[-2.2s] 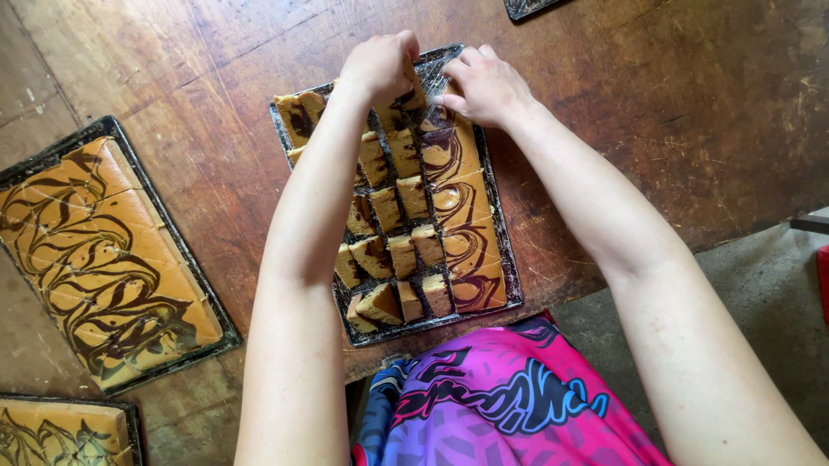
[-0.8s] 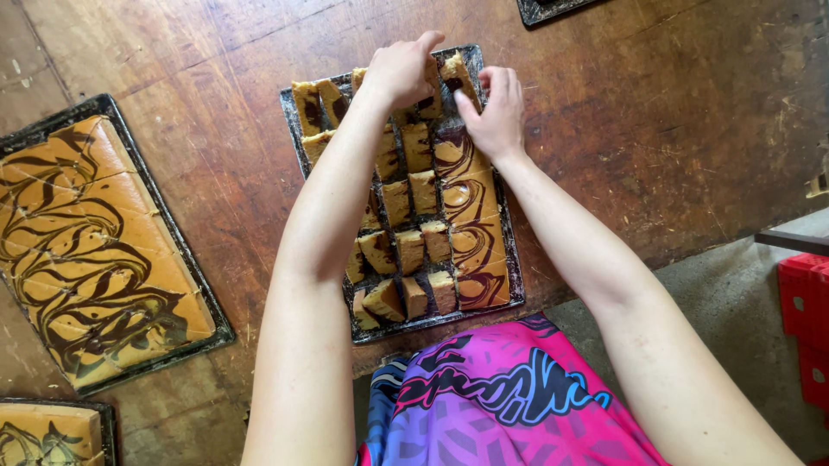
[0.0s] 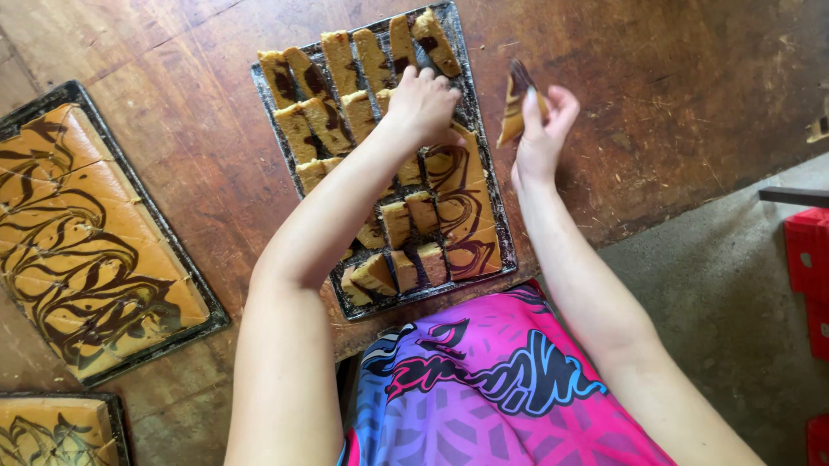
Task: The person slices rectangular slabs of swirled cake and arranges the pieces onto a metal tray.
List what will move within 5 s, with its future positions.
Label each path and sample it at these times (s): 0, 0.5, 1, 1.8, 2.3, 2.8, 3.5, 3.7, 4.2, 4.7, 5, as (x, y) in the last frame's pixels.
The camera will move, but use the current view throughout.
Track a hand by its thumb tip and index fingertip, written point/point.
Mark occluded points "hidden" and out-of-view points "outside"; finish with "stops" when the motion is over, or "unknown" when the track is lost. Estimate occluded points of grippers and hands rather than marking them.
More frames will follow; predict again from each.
marble cake wedge: (447, 129) (455, 101) (453, 88) stops
marble cake wedge: (518, 104) (491, 137) (514, 111) (419, 110) (422, 97) stops
marble cake wedge: (444, 175) (444, 175) (444, 175) (444, 175) (463, 167) (467, 157) (466, 137) (465, 130) stops
marble cake wedge: (469, 162) (469, 162) (469, 162) (456, 155) (501, 150) (504, 166) (483, 154) (447, 151) (436, 155) (437, 143) (437, 143)
marble cake wedge: (456, 220) (456, 220) (456, 220) (456, 220) (456, 220) (456, 220) (456, 220) (456, 220) (456, 220) (477, 215) (480, 219)
marble cake wedge: (478, 207) (478, 207) (478, 207) (478, 207) (478, 207) (478, 207) (470, 200) (468, 199) (464, 195) (512, 225) (509, 231)
left hand: (459, 147)/(443, 111) (454, 131)/(457, 93) (467, 106)/(457, 34) (422, 110)/(408, 84) (462, 184)/(456, 149) (455, 186)/(466, 143) (477, 189)/(491, 110) (461, 168)/(453, 134) (430, 154)/(427, 137) (470, 209)/(471, 188) (468, 239)/(462, 207)
right hand: (523, 98)/(541, 90) (512, 133)/(516, 131) (552, 89)/(520, 92) (445, 132)/(457, 133) (517, 154)/(521, 147) (524, 169)/(523, 165) (515, 142)/(489, 135) (472, 148)/(465, 149) (453, 194)/(475, 180) (532, 216)/(532, 209) (529, 227)/(521, 222)

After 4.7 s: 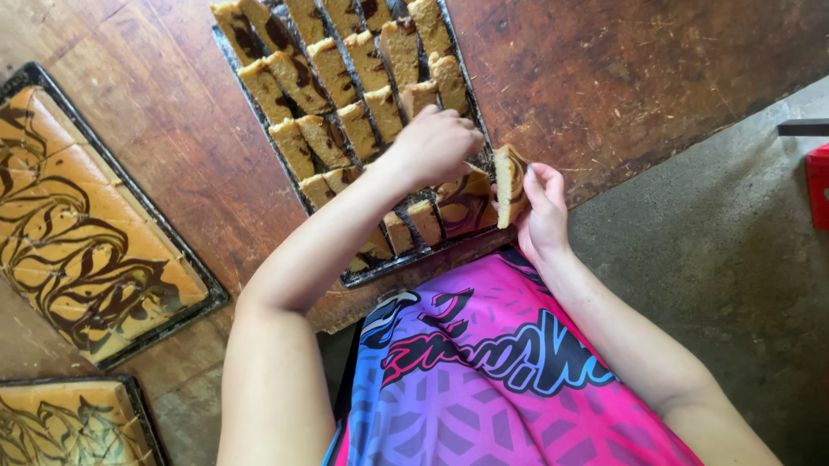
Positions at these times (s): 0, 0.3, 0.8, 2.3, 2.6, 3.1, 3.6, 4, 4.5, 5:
marble cake wedge: (469, 179) (474, 180) (468, 136) stops
marble cake wedge: (509, 185) (507, 191) (548, 157) (435, 153) stops
marble cake wedge: (460, 220) (460, 220) (460, 220) (460, 220) (460, 220) (478, 218) (482, 187) (473, 193) stops
marble cake wedge: (481, 207) (481, 207) (481, 207) (481, 207) (468, 195) (493, 180) (531, 177) (512, 187) (444, 204) (443, 202)
left hand: (464, 171)/(464, 147) (466, 203)/(457, 169) (485, 146)/(469, 105) (427, 158)/(424, 115) (434, 147)/(423, 112) (486, 227)/(475, 216) (485, 199)/(477, 176) (496, 224)/(487, 153) (453, 218)/(447, 191) (437, 202)/(437, 188)
right hand: (532, 172)/(532, 165) (530, 184)/(522, 179) (575, 145)/(570, 132) (476, 173)/(491, 171) (464, 194)/(480, 181) (502, 167)/(520, 155) (556, 160)/(556, 149) (537, 167)/(520, 161) (465, 210)/(483, 171) (470, 208)/(468, 168)

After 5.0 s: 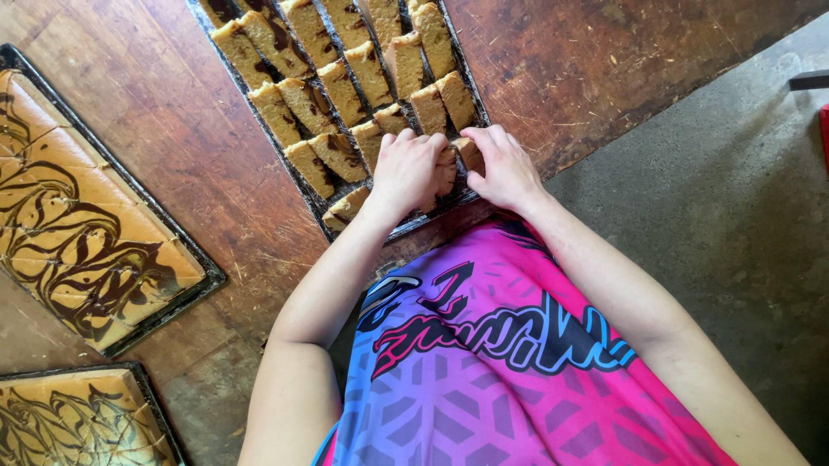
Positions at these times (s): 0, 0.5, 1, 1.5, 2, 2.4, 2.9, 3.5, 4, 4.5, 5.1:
metal tray of upright cake wedges: (350, 85) (350, 85) (337, 58) (300, 6) outside outside outside outside outside stops
marble cake wedge: (443, 168) outside outside outside outside outside outside outside outside hidden hidden
left hand: (437, 169)/(437, 154) (405, 258)/(393, 253) (350, 242)/(358, 244) (313, 197)/(322, 200) (261, 119)/(277, 125) (216, 25)/(232, 38) outside outside outside outside outside
right hand: (473, 174)/(468, 131) (504, 199)/(495, 202) (477, 188)/(469, 194) (442, 142)/(437, 148) (406, 70)/(403, 76) outside outside outside outside outside outside

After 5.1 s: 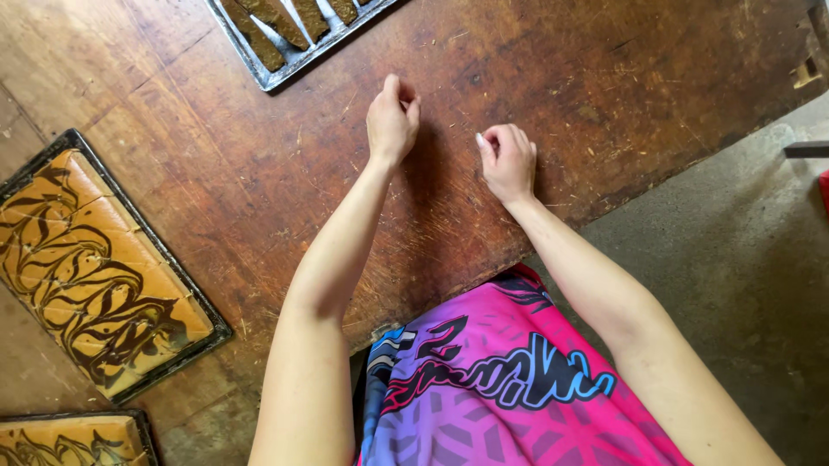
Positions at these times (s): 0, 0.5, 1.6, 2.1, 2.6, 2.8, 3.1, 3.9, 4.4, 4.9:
metal tray of swirled cake: (91, 272) (91, 272) (91, 272) (91, 272) (91, 272) (91, 272) (91, 272) (131, 268) (170, 237) (212, 197)
left hand: (417, 98)/(407, 95) (456, 89)/(444, 81) (552, 313)/(546, 306) (468, 415)/(459, 393) (365, 437)/(356, 434) (325, 446)/(309, 445) (278, 453)/(268, 452) outside (68, 255)/(70, 276) (161, 214)/(147, 213)
right hand: (477, 141)/(485, 143) (577, 319)/(580, 320) (639, 369)/(651, 363) (530, 338)/(536, 327) (451, 343)/(452, 333) (442, 252)/(447, 248) (446, 145)/(462, 150) (540, 225)/(544, 246) (547, 315)/(560, 311) (533, 252)/(532, 244)

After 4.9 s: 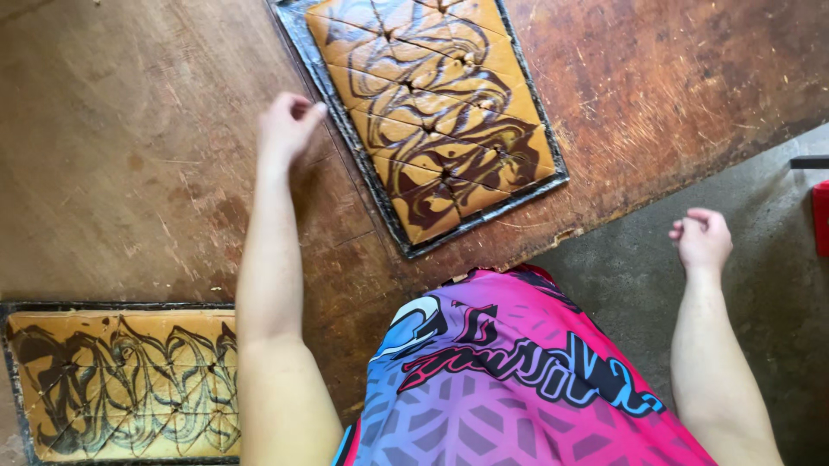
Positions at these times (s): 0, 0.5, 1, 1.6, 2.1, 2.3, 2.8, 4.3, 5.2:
marble cake wedge: (330, 32) (330, 32) (330, 32) (330, 32) (330, 32) (330, 32) (330, 32) (273, 75) (269, 93)
marble cake wedge: (351, 13) (351, 13) (351, 13) (351, 13) (351, 13) (351, 13) (351, 13) (285, 58) (272, 14)
left hand: (311, 103)/(293, 101) (114, 15)/outside (132, 15)/(128, 7) outside (298, 5)/(287, 9) (226, 20)/(206, 32) (242, 26)/(243, 41) (302, 76)/(263, 51) (268, 107)/(270, 104)
right hand: (689, 219)/(690, 211) (661, 299)/(659, 302) (666, 275)/(664, 279) (657, 267)/(657, 270) (675, 277)/(674, 280) (667, 275)/(667, 278) (676, 226)/(677, 222) (285, 49)/(280, 25) outside

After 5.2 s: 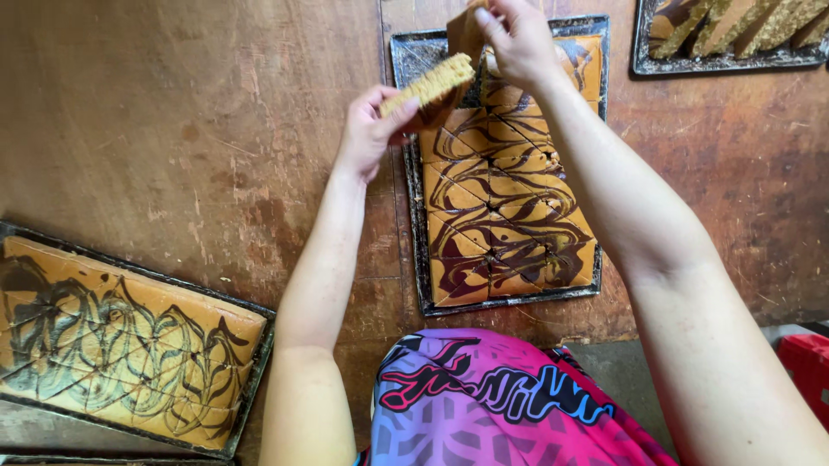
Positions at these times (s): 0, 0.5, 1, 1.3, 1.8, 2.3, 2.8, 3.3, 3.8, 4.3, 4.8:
marble cake wedge: (429, 93) (402, 65) (428, 61) (445, 49) (445, 49) (445, 49) (445, 49) (445, 49) (445, 49) (445, 49) hidden
marble cake wedge: (466, 34) (475, 49) (475, 49) (475, 49) (475, 49) (475, 49) (475, 49) (475, 49) (475, 49) (475, 49) hidden
marble cake wedge: (443, 146) (443, 146) (443, 146) (443, 146) (434, 112) (445, 104) (447, 106) (448, 90) stops
marble cake wedge: (468, 126) (468, 126) (470, 127) (471, 129) (479, 110) (474, 92) stops
marble cake wedge: (446, 194) (446, 194) (446, 194) (446, 194) (446, 194) (446, 194) (446, 194) (465, 163) (446, 147) (453, 144) (455, 128)
marble cake wedge: (471, 173) (471, 173) (471, 173) (471, 173) (471, 173) (471, 171) (472, 169) (473, 138) (480, 145) (485, 128) (485, 128)
marble cake wedge: (448, 242) (448, 242) (448, 242) (448, 242) (448, 242) (448, 242) (448, 242) (448, 242) (448, 242) (448, 242) (476, 197)
marble cake wedge: (473, 223) (473, 223) (473, 223) (473, 223) (473, 223) (473, 223) (473, 223) (473, 223) (473, 223) (473, 223) (480, 178)
left hand: (414, 105)/(407, 104) (428, 92)/(404, 51) (427, 91)/(410, 34) (440, 108)/(435, 91) (445, 144)/(438, 97) (449, 123)/(435, 82) (444, 108)/(428, 59) (460, 192)/(450, 161) (464, 150)/(446, 127) (458, 148)/(447, 124) (473, 210)/(463, 184)
right hand: (478, 14)/(479, 15) (459, 94)/(461, 85) (426, 147)/(438, 109) (466, 113)/(463, 108) (493, 103)/(481, 80) (448, 163)/(458, 139) (456, 174)/(461, 145) (488, 145)/(480, 115) (484, 166)/(486, 137) (450, 209)/(463, 179) (488, 182)/(482, 156)

